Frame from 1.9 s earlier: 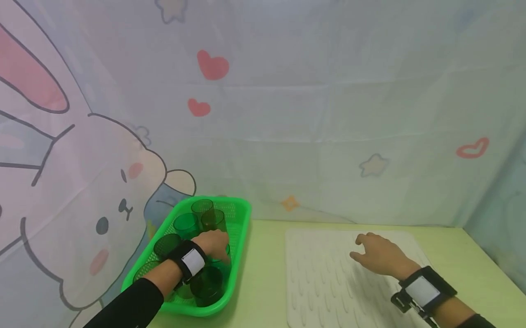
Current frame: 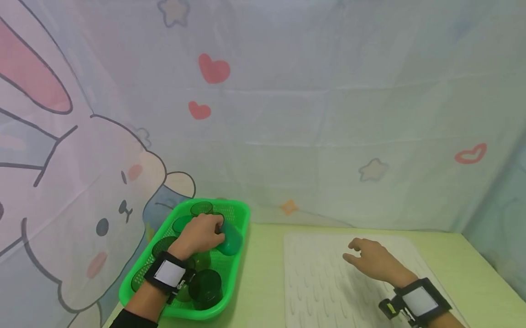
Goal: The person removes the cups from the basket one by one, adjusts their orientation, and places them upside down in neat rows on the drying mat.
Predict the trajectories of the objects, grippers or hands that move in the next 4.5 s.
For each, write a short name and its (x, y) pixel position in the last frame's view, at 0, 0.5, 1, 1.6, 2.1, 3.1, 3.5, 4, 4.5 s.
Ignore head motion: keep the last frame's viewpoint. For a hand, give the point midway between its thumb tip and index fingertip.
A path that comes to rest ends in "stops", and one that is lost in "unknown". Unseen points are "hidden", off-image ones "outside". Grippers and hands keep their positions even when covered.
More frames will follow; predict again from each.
teal translucent cup: (228, 239) (242, 233) (265, 237) (290, 238) (299, 241) (308, 247) (309, 249) (312, 244) (309, 243)
left hand: (229, 229) (240, 228) (262, 236) (284, 236) (290, 239) (298, 240) (293, 239) (286, 242) (285, 247)
right hand: (345, 246) (342, 246) (339, 243) (331, 240) (321, 236) (321, 233) (321, 235) (321, 230) (312, 228)

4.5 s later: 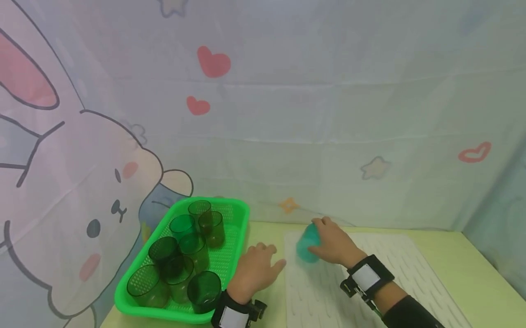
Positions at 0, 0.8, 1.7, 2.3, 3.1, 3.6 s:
teal translucent cup: (311, 243) (302, 235) stops
left hand: (286, 248) (290, 254) (293, 260) (279, 263) (247, 236) (231, 219)
right hand: (313, 227) (303, 220) (303, 216) (318, 224) (337, 238) (341, 240)

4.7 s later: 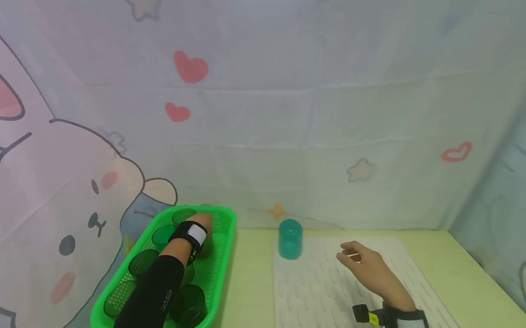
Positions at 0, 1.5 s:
amber translucent cup: (204, 243) (231, 228)
left hand: (221, 226) (235, 226)

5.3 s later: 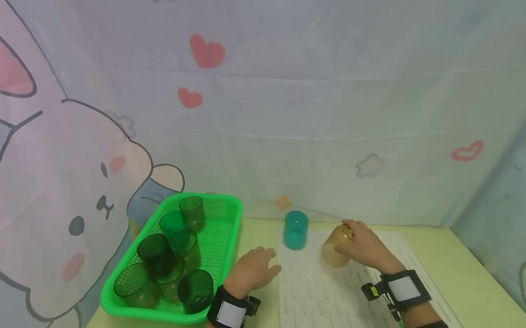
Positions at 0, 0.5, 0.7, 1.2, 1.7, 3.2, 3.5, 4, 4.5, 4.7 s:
amber translucent cup: (339, 246) (341, 240) (343, 237) (345, 234) (346, 235) stops
left hand: (283, 253) (285, 256) (285, 256) (286, 258) (289, 260) (267, 258) (238, 271) (218, 280) (219, 274) (218, 272)
right hand: (339, 227) (340, 223) (342, 220) (342, 218) (344, 218) (348, 225) (348, 225) (349, 225) stops

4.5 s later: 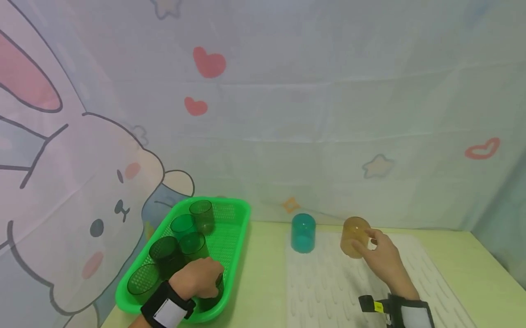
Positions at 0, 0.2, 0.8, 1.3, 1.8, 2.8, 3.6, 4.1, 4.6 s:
dark grey translucent cup: (209, 291) (210, 285) (213, 274) (220, 243) (251, 235) (301, 237) (313, 238) (316, 238) (331, 248)
left hand: (225, 276) (224, 273) (224, 262) (225, 243) (254, 237) (294, 234) (303, 236) (299, 234) (294, 238)
right hand: (359, 228) (360, 228) (361, 228) (360, 228) (359, 229) (336, 230) (327, 226) (330, 226) (339, 230)

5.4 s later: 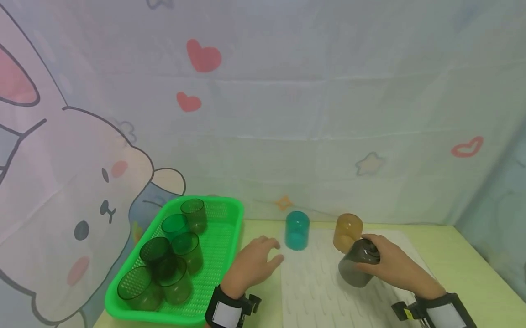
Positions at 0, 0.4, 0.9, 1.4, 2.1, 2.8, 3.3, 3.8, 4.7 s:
dark grey translucent cup: (359, 262) (376, 262) (382, 244) (389, 235) (392, 236) (393, 236) (397, 234) stops
left hand: (287, 246) (289, 246) (288, 246) (288, 247) (288, 248) (289, 248) (288, 248) (284, 246) (238, 241)
right hand: (358, 243) (372, 241) (378, 227) (385, 220) (389, 220) (387, 216) (368, 225) (359, 230) (356, 230)

